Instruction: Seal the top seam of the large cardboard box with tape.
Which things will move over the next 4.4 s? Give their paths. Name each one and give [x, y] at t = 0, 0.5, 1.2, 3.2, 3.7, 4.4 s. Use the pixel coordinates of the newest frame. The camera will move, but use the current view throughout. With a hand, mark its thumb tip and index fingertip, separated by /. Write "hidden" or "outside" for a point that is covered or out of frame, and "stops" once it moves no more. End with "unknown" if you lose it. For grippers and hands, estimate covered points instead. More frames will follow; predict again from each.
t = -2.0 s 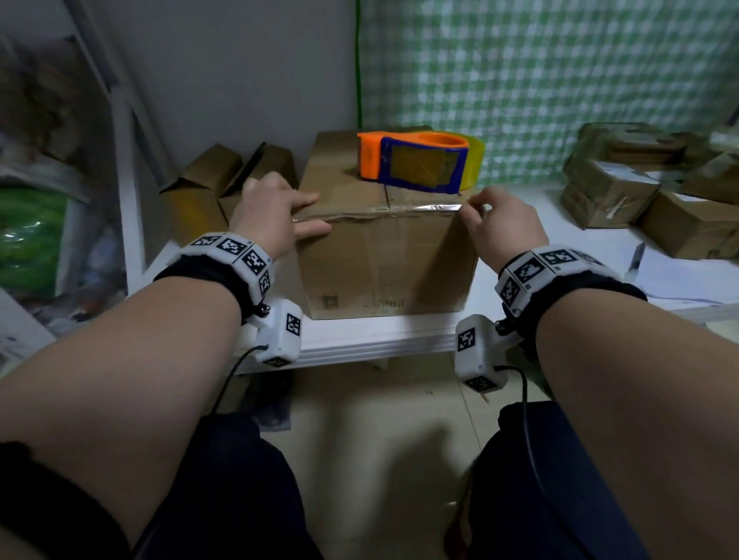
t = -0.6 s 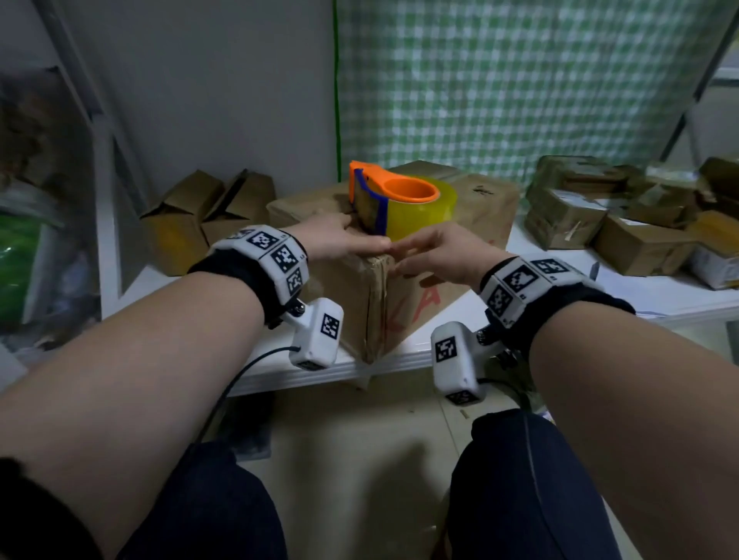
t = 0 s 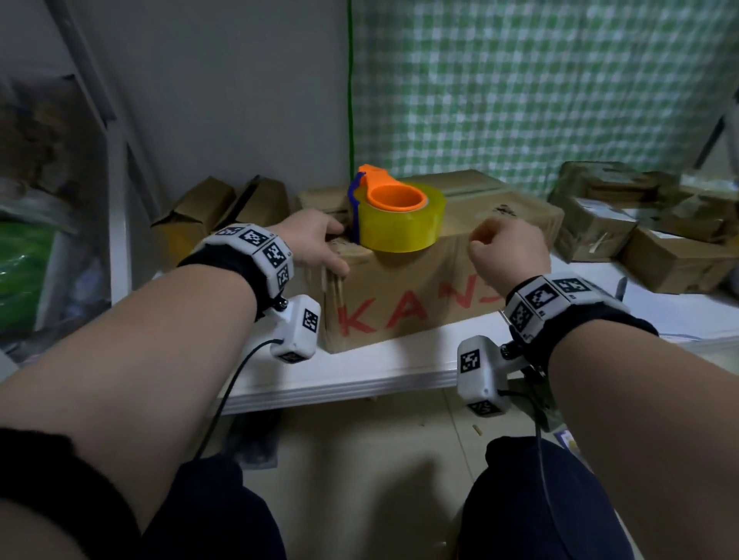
large cardboard box: [421, 261] [415, 240] [397, 253] [391, 281] stops
left hand: [350, 272]/[338, 230] [311, 229]/[300, 217] [358, 235]/[353, 240] [369, 192]/[353, 196] [409, 173]/[383, 196] [420, 216]/[395, 224]
right hand: [481, 241]/[469, 241] [504, 230]/[507, 225] [455, 237]/[449, 249] [470, 217]/[471, 221] [431, 203]/[429, 205] [440, 243]/[430, 232]

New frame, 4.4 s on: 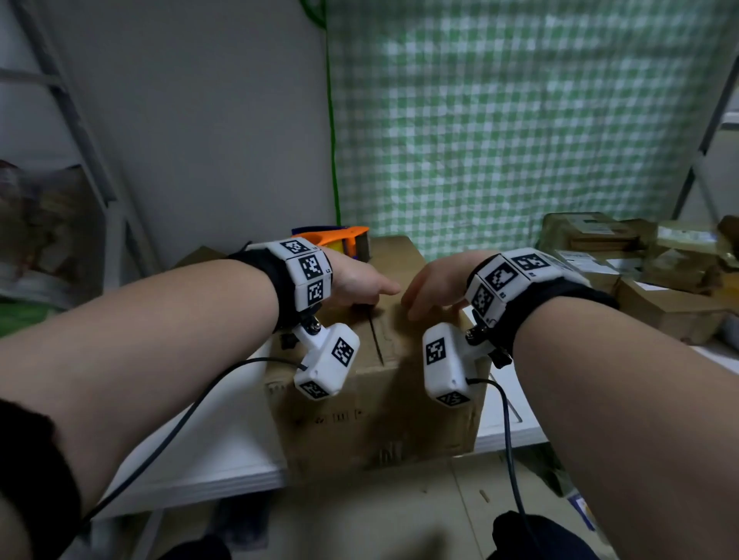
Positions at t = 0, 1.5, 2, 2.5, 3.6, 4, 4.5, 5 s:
orange and blue tape dispenser with yellow tape roll: [331, 244] hidden [317, 249] [299, 238] [345, 250] [382, 271] [388, 274] [409, 289]

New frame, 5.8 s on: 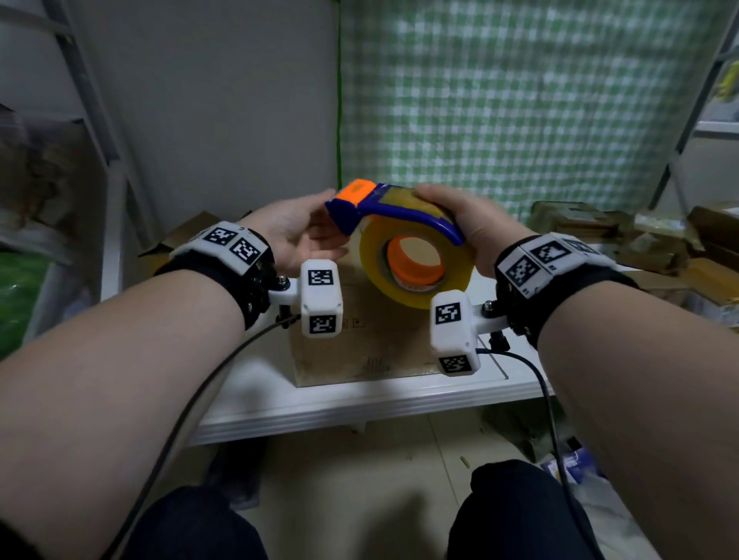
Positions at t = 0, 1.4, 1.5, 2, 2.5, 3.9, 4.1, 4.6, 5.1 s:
orange and blue tape dispenser with yellow tape roll: [410, 245] [401, 243] [399, 243] [400, 245] [423, 254] [403, 246] [402, 247] [393, 250] [392, 254]
left hand: [336, 199]/[345, 219] [327, 226]/[332, 220] [323, 228]/[330, 222] [305, 241]/[313, 236] [297, 247]/[303, 246] [283, 272]/[282, 282] [283, 273]/[281, 282] [282, 282]/[283, 293] [287, 287]/[287, 301]
right hand: [408, 189]/[409, 215] [408, 188]/[409, 219] [407, 189]/[404, 222] [401, 187]/[401, 217] [400, 194]/[419, 219] [373, 208]/[401, 216] [368, 201]/[409, 211] [378, 203]/[386, 219] [373, 211]/[388, 222]

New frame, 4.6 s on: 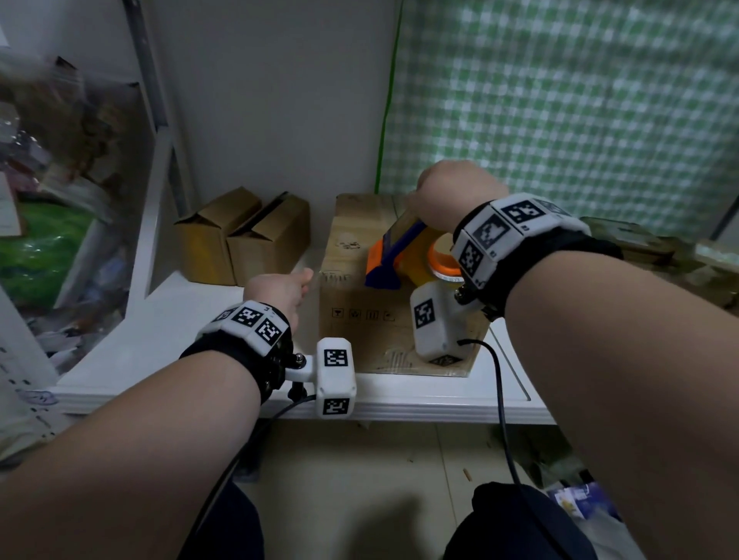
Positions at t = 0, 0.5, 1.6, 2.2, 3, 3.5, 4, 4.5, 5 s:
large cardboard box: [395, 286] [395, 286] [395, 286] [395, 286] [379, 282] stops
orange and blue tape dispenser with yellow tape roll: [430, 249] [428, 254] [434, 248] [435, 247] [406, 246] [417, 237] [422, 239] [465, 249] [458, 245]
left hand: [310, 267]/[310, 279] [314, 273]/[313, 287] [307, 248]/[341, 263] [360, 299]/[337, 247] [313, 269]/[329, 264] [321, 269]/[326, 267] [324, 276]/[325, 264] [325, 281]/[336, 249] [326, 281]/[338, 252]
right hand: [421, 198]/[427, 216] [414, 206]/[429, 220] [393, 219]/[419, 224] [362, 256]/[403, 217] [364, 198]/[377, 209] [395, 180]/[415, 192] [399, 189]/[413, 223] [437, 200]/[457, 218] [424, 198]/[451, 214]

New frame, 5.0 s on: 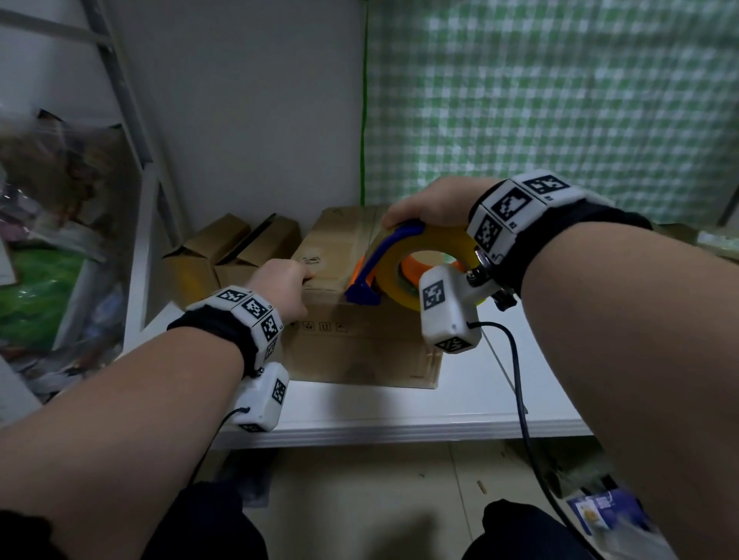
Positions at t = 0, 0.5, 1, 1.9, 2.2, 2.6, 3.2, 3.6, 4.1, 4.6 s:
large cardboard box: [364, 300] [364, 300] [364, 300] [344, 303] [340, 302] [350, 300] [349, 296] [326, 299] [336, 294] [338, 292]
orange and blue tape dispenser with yellow tape roll: [421, 266] [419, 265] [424, 267] [380, 269] [380, 272] [439, 283] [435, 281] [391, 284] [435, 306] [440, 315]
left hand: [303, 307]/[316, 276] [307, 314]/[317, 272] [352, 329]/[353, 262] [320, 335]/[321, 277] [327, 339]/[330, 270] [321, 334]/[330, 263] [366, 334]/[367, 259] [331, 333]/[339, 261] [330, 338]/[340, 263] [359, 349]/[363, 262]
right hand: [383, 220]/[411, 234] [383, 220]/[412, 231] [384, 226]/[416, 240] [340, 222]/[362, 239] [347, 218]/[368, 235] [406, 230]/[434, 249] [402, 230]/[424, 251] [358, 228]/[378, 252] [413, 252]/[431, 281] [419, 261]/[441, 292]

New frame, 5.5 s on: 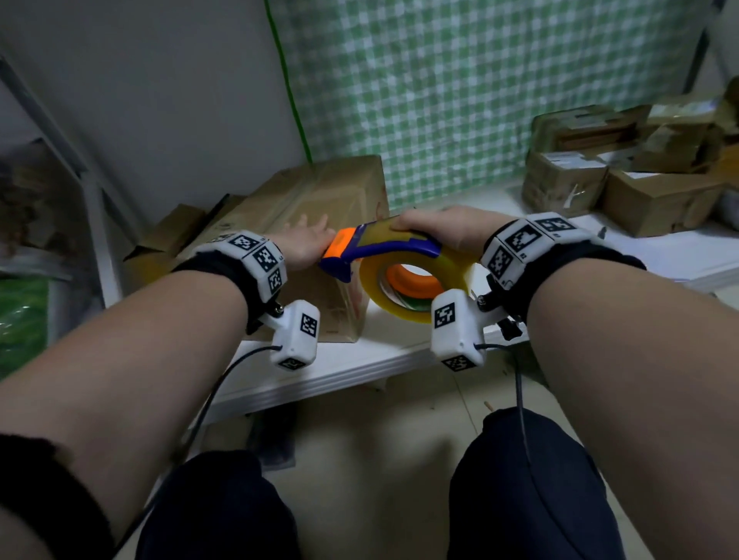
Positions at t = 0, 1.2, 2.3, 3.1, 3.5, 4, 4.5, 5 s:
large cardboard box: [303, 242] [318, 242] [286, 257] [295, 256] stops
orange and blue tape dispenser with yellow tape roll: [406, 268] [408, 283] [307, 177] [317, 198] stops
left hand: [329, 234]/[320, 224] [338, 258]/[310, 229] [268, 287]/[265, 225] [289, 269]/[293, 222] [334, 262]/[346, 224] [344, 243]/[350, 239] [346, 238]/[353, 232] [341, 245]/[347, 243]
right hand: [388, 227]/[407, 254] [394, 233]/[398, 234] [302, 182]/[323, 180] [358, 230]/[340, 229] [370, 265]/[356, 220] [358, 269]/[361, 231] [352, 263]/[359, 230] [349, 249]/[361, 235]

